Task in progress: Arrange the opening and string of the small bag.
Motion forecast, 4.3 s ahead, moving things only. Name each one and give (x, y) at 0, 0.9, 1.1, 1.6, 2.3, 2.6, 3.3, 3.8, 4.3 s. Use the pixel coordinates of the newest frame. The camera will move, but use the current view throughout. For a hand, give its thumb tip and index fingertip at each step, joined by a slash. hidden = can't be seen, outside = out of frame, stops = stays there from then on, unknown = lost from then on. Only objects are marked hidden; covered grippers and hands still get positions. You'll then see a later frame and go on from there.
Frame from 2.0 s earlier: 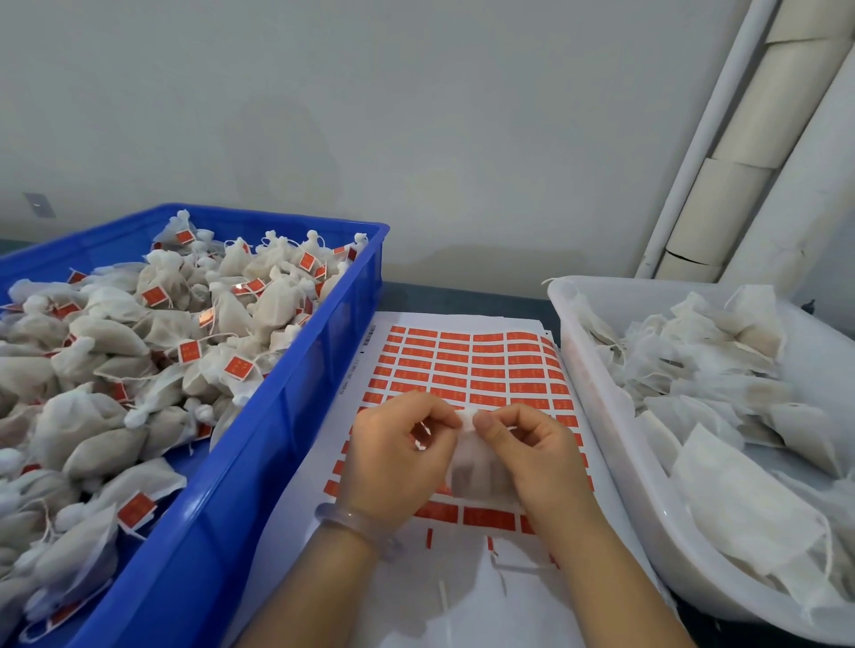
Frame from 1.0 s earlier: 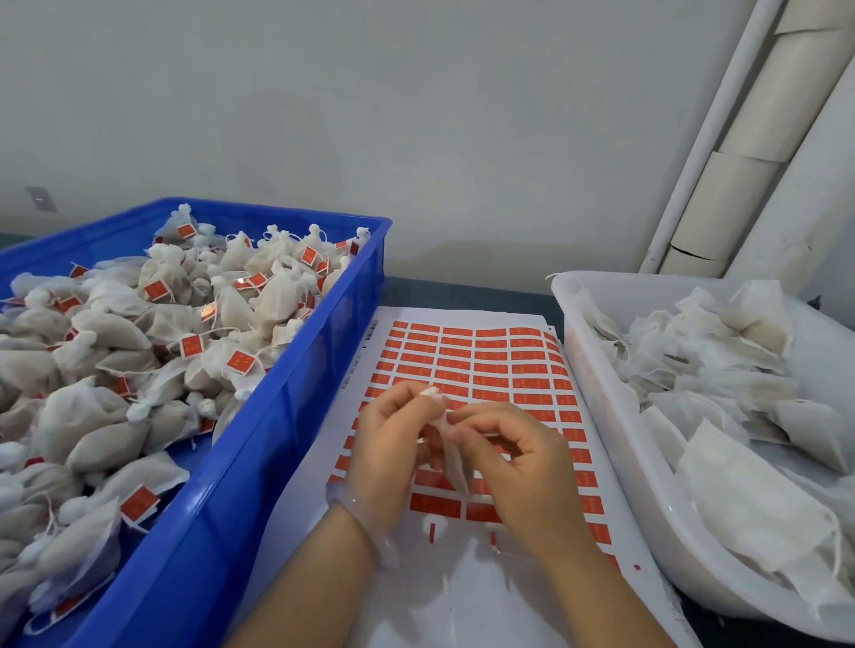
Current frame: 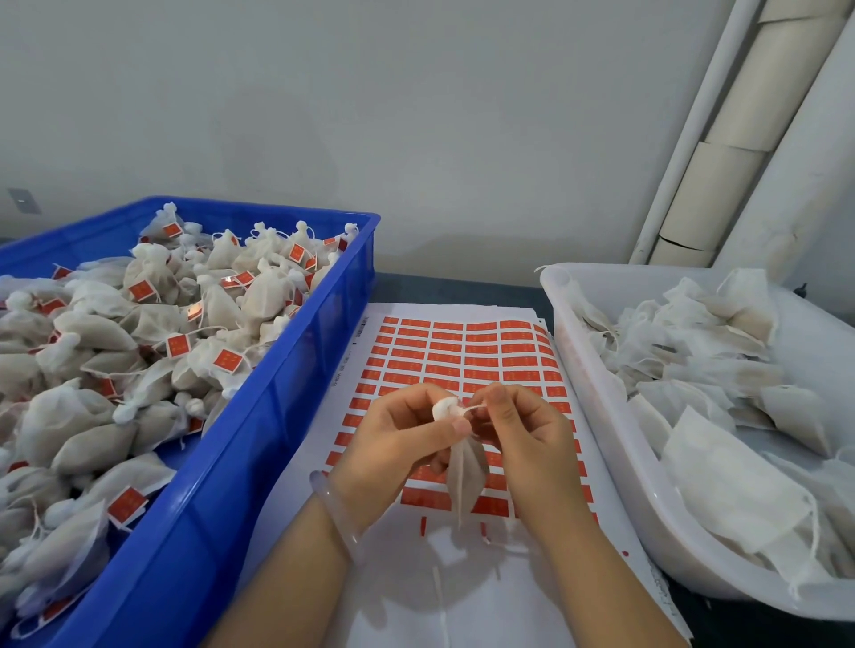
small white drawstring tea bag: (464, 468) (461, 483) (468, 484) (476, 494) (462, 461) (460, 468) (446, 453) (453, 446) (453, 449)
left hand: (474, 424)/(480, 419) (461, 416)/(476, 432) (464, 416)/(478, 426) (483, 436)/(496, 441) (453, 404)/(465, 416) (458, 405)/(470, 416) (449, 398)/(444, 393) (449, 394)/(459, 396) (449, 403)/(466, 407)
right hand: (496, 388)/(466, 400) (486, 390)/(460, 403) (485, 390)/(459, 406) (479, 393)/(467, 409) (463, 414)/(448, 398) (461, 418)/(445, 418) (445, 420)/(451, 426) (455, 409)/(458, 416) (451, 412)/(457, 416)

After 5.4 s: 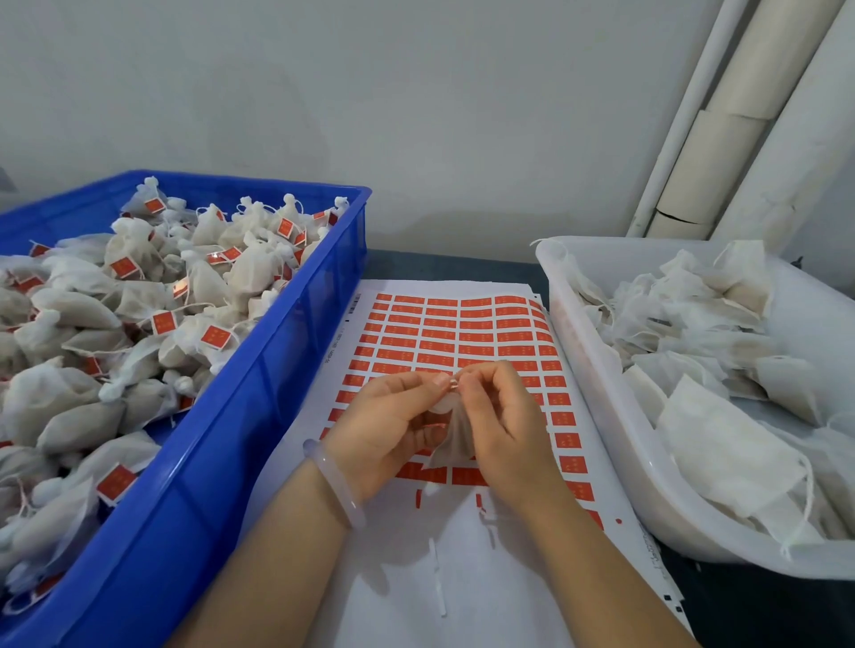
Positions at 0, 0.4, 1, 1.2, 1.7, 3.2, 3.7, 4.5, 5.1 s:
small white drawstring tea bag: (453, 434) (472, 433) (466, 436) (470, 442) (466, 439) (466, 445) (451, 448) (441, 445) (424, 452)
left hand: (450, 376)/(467, 383) (474, 392)/(470, 372) (454, 397)/(455, 391) (470, 409)/(469, 384) (448, 385)/(455, 371) (472, 392)/(468, 378) (459, 391)/(462, 397) (454, 375)/(458, 389) (440, 383)/(452, 395)
right hand: (458, 369)/(454, 386) (480, 369)/(473, 376) (468, 376)/(462, 385) (470, 377)/(462, 384) (472, 377)/(464, 384) (468, 381)/(459, 386) (465, 382)/(463, 388) (486, 361)/(453, 371) (471, 364)/(449, 397)

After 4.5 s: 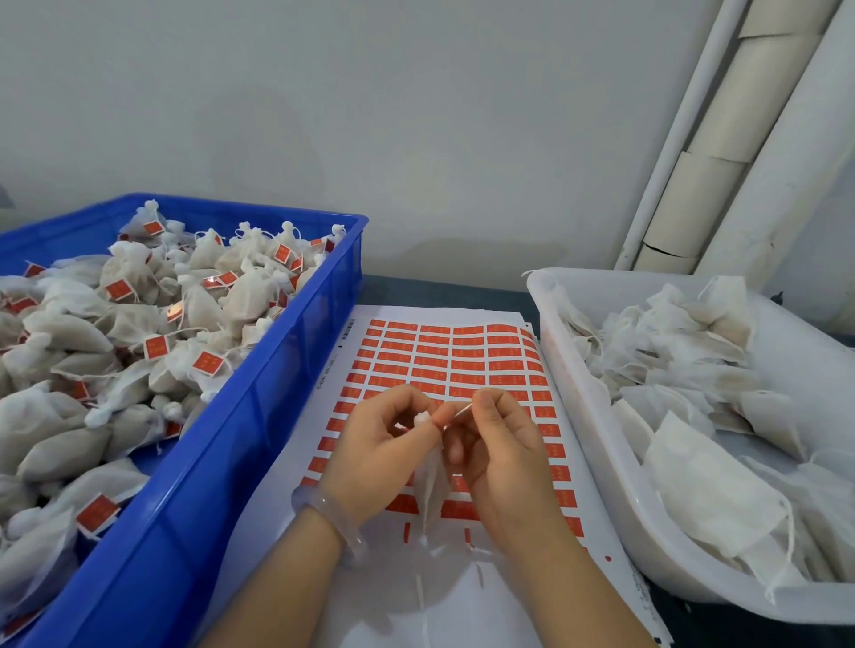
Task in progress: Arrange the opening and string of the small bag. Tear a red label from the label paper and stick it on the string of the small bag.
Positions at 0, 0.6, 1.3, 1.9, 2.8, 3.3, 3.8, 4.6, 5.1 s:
small white drawstring tea bag: (430, 478) (413, 486) (423, 482) (428, 495) (425, 508) (443, 488) (434, 498) (431, 479) (434, 485)
left hand: (445, 406)/(448, 421) (431, 414)/(442, 427) (437, 417)/(444, 427) (438, 433)/(442, 442) (442, 460)/(435, 459) (445, 428)/(455, 436) (445, 433)/(449, 441) (444, 425)/(449, 423) (442, 418)/(446, 422)
right hand: (476, 394)/(444, 402) (461, 396)/(438, 430) (460, 397)/(444, 433) (485, 387)/(467, 417) (466, 396)/(475, 445) (493, 386)/(474, 414) (483, 387)/(474, 404) (487, 387)/(473, 408) (480, 391)/(467, 406)

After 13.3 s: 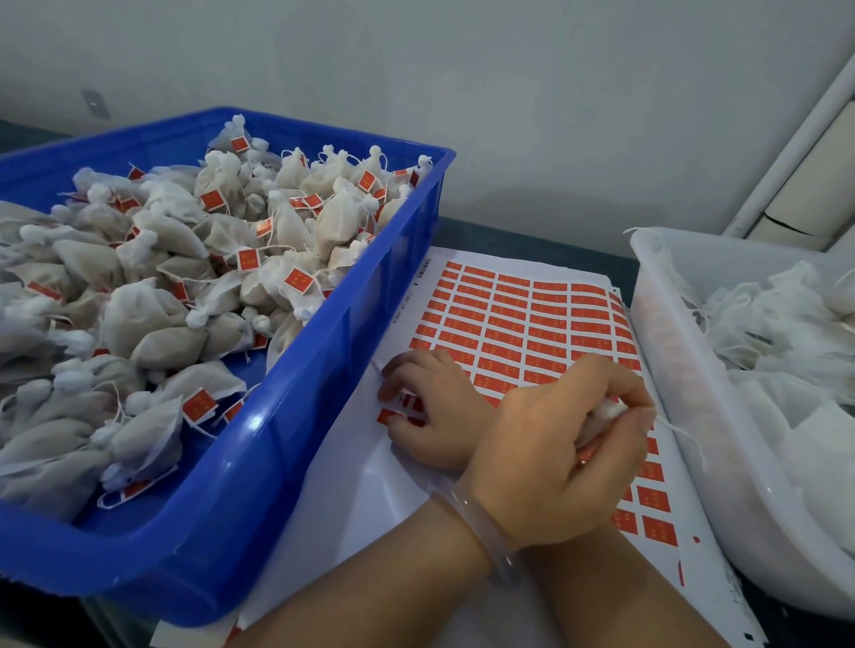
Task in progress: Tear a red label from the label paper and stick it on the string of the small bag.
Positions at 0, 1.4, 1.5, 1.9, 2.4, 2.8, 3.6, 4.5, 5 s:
small white drawstring tea bag: hidden (523, 425) (499, 414) (509, 419) (505, 429) (510, 444) stops
red sticker label: hidden hidden (572, 338) (591, 354) (603, 342) (549, 367) (544, 369) (560, 357) (556, 358)

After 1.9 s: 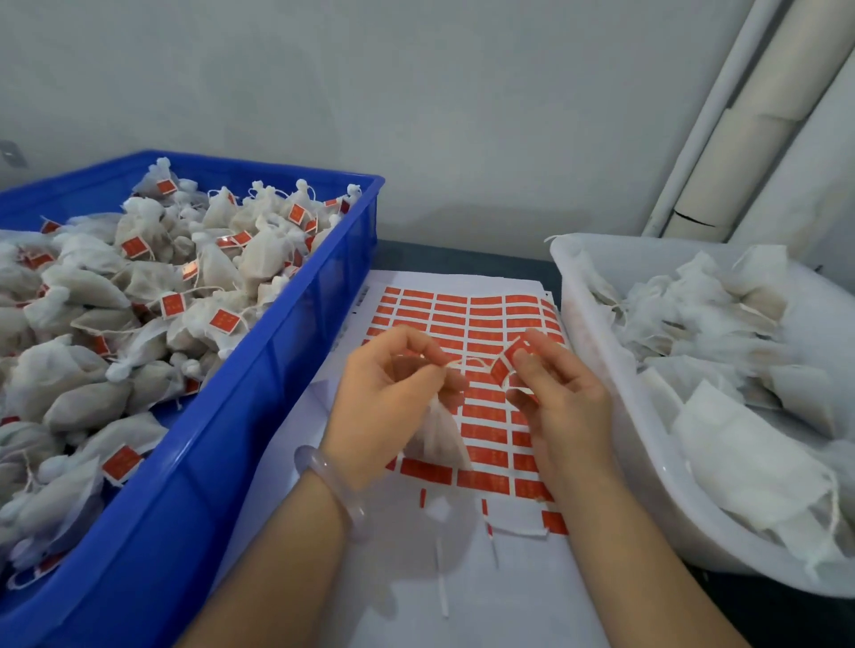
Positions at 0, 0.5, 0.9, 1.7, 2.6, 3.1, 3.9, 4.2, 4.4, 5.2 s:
small white drawstring tea bag: (437, 433) (433, 444) (437, 458) (440, 460) (442, 457) (438, 456) (440, 450) stops
red sticker label: (510, 361) (516, 349) (467, 379) (466, 380) (473, 369) (471, 370) (473, 365) stops
left hand: (442, 361)/(454, 355) (452, 375)/(472, 341) (475, 406)/(500, 342) (480, 411)/(505, 349) (493, 382)/(485, 313) (465, 364)/(457, 324) (464, 365)/(468, 337) stops
right hand: (526, 346)/(522, 334) (509, 353)/(505, 351) (469, 374)/(467, 374) (469, 369)/(465, 367) (480, 359)/(486, 359) (473, 366)/(472, 360) (487, 370)/(481, 356) (486, 372)/(476, 360) (486, 371)/(476, 352) (485, 367)/(489, 353)

